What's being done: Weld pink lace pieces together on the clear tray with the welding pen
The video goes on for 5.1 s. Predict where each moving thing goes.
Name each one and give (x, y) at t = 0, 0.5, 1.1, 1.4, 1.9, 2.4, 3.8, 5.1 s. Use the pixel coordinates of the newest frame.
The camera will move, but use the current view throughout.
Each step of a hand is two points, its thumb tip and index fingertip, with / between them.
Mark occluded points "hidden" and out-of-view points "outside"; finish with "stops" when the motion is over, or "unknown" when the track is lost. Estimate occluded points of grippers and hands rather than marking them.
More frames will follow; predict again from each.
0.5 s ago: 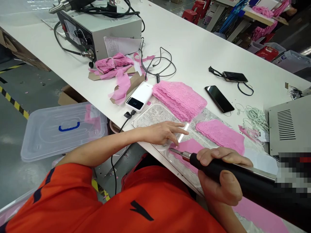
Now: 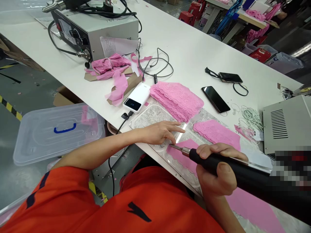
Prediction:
black welding pen: (253, 178) (278, 182) (297, 175) (294, 172) (288, 168) outside outside outside
left hand: (164, 134)/(175, 146) (161, 135)/(174, 145) (176, 146)/(186, 149) (179, 151)/(185, 151) (180, 152)/(186, 150) (186, 153)/(193, 153) (210, 179)/(214, 175) (205, 187)/(216, 186)
right hand: (219, 160)/(223, 157) (245, 165)/(247, 159) (250, 149)/(257, 146) (246, 148)/(254, 143) (243, 146)/(249, 144) (310, 180)/outside outside outside

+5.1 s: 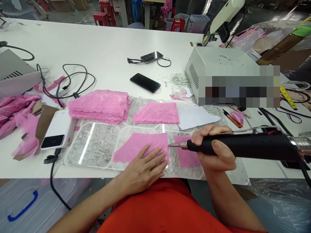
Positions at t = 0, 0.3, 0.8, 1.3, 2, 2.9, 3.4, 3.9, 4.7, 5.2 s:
black welding pen: (245, 146) (248, 157) (243, 155) (215, 134) (205, 130) (183, 128) (156, 132) (151, 133) (139, 143) (131, 147)
left hand: (160, 172)/(168, 164) (160, 171)/(168, 164) (162, 174)/(168, 164) (131, 159)/(136, 149) (128, 158)/(134, 150) (121, 165)/(125, 154) (114, 170)/(117, 159) (114, 172)/(116, 160) (112, 177)/(113, 164) (113, 176)/(113, 163)
right hand: (214, 142)/(211, 136) (219, 154)/(215, 145) (212, 152)/(211, 145) (188, 128)/(190, 124) (182, 127)/(183, 124) (161, 125)/(163, 122) (137, 131)/(139, 127) (134, 132)/(138, 129) (125, 143)/(125, 138) (117, 147)/(117, 142)

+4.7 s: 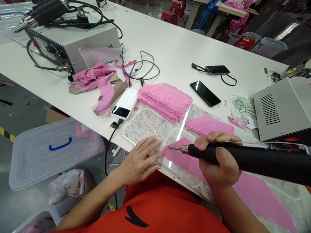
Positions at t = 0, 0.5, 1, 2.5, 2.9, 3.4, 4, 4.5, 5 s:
black welding pen: (253, 160) (243, 159) (244, 160) outside outside outside outside outside outside
left hand: (158, 165)/(164, 154) (159, 165)/(163, 153) (158, 164)/(163, 154) (231, 195)/(235, 188) (233, 203)/(239, 187) (240, 207)/(242, 190) (239, 208)/(241, 191) (238, 209)/(242, 190) (234, 215)/(238, 203)
right hand: (216, 147)/(217, 143) (207, 147)/(209, 143) (207, 148)/(209, 143) outside outside outside outside outside outside

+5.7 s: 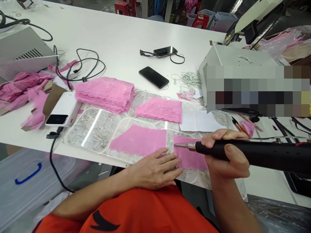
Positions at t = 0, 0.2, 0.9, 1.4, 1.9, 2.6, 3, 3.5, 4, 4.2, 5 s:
black welding pen: (258, 153) (260, 152) (267, 157) (270, 157) (300, 158) (290, 151) outside outside outside outside outside
left hand: (177, 184)/(181, 171) (176, 184)/(181, 171) (176, 190)/(180, 176) (175, 191)/(180, 177) (181, 157)/(183, 145) (180, 157)/(181, 145) (180, 156)/(181, 144) (180, 156)/(181, 143) (178, 154)/(182, 143) (177, 153)/(181, 142) (177, 153)/(183, 143)
right hand: (226, 146)/(226, 140) (225, 144)/(226, 141) (234, 152)/(228, 145) (236, 151)/(232, 144) (253, 143)/(256, 138) (243, 138)/(246, 135) (271, 142)/(271, 140) (262, 140)/(265, 138) (279, 142)/(282, 141) (289, 145)/(294, 144) (305, 155)/(307, 153)

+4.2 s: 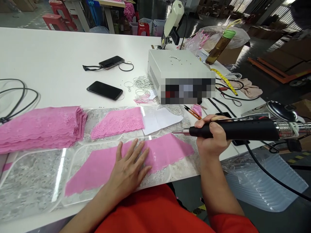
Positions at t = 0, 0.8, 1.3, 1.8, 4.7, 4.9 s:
black welding pen: (239, 129) (253, 134) (252, 137) (246, 134) (219, 163) (219, 163)
pink lace piece: (168, 150) (168, 150) (168, 150) (168, 150) (127, 161) (114, 167)
left hand: (148, 163)/(149, 150) (148, 162)/(150, 150) (148, 162)/(150, 150) (147, 162)/(150, 150) (88, 161)/(88, 163) (69, 180)/(71, 181)
right hand: (211, 124)/(214, 122) (221, 128)/(222, 126) (221, 131)/(223, 128) (218, 129)/(220, 127) (174, 180)/(173, 173) (145, 168)/(145, 160)

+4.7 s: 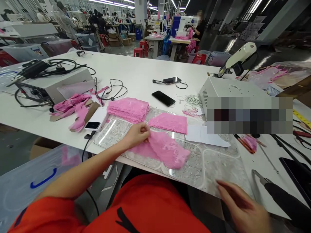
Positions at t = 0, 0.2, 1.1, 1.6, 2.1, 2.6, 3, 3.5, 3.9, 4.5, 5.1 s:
pink lace piece: (143, 149) (143, 149) (154, 153) (151, 151) (154, 145) (136, 84) (128, 105) stops
pink lace piece: (168, 149) (157, 148) (155, 150) (152, 148) (154, 142) (136, 82) (128, 104) stops
white paper template: (205, 135) (205, 135) (205, 135) (205, 135) (205, 135) (205, 135) (205, 135) (209, 138) (217, 135) (215, 126) (197, 115)
left hand: (150, 133)/(150, 133) (137, 138)/(137, 139) (130, 146)/(133, 147) (130, 149)/(133, 143) (131, 142)/(131, 145) (120, 82)/(120, 85) (113, 103)/(113, 105) (157, 128)/(162, 124) (166, 124)/(166, 125) (149, 114)/(152, 114) (175, 118)/(187, 107)
right hand: (209, 184)/(207, 180) (184, 159)/(183, 155) (175, 142)/(177, 146) (172, 153)/(170, 150) (172, 148)/(173, 153) (152, 89)/(152, 91) (148, 111)/(146, 110) (199, 144)/(195, 139) (206, 138)/(199, 135) (201, 130)/(199, 124) (196, 123)/(189, 120)

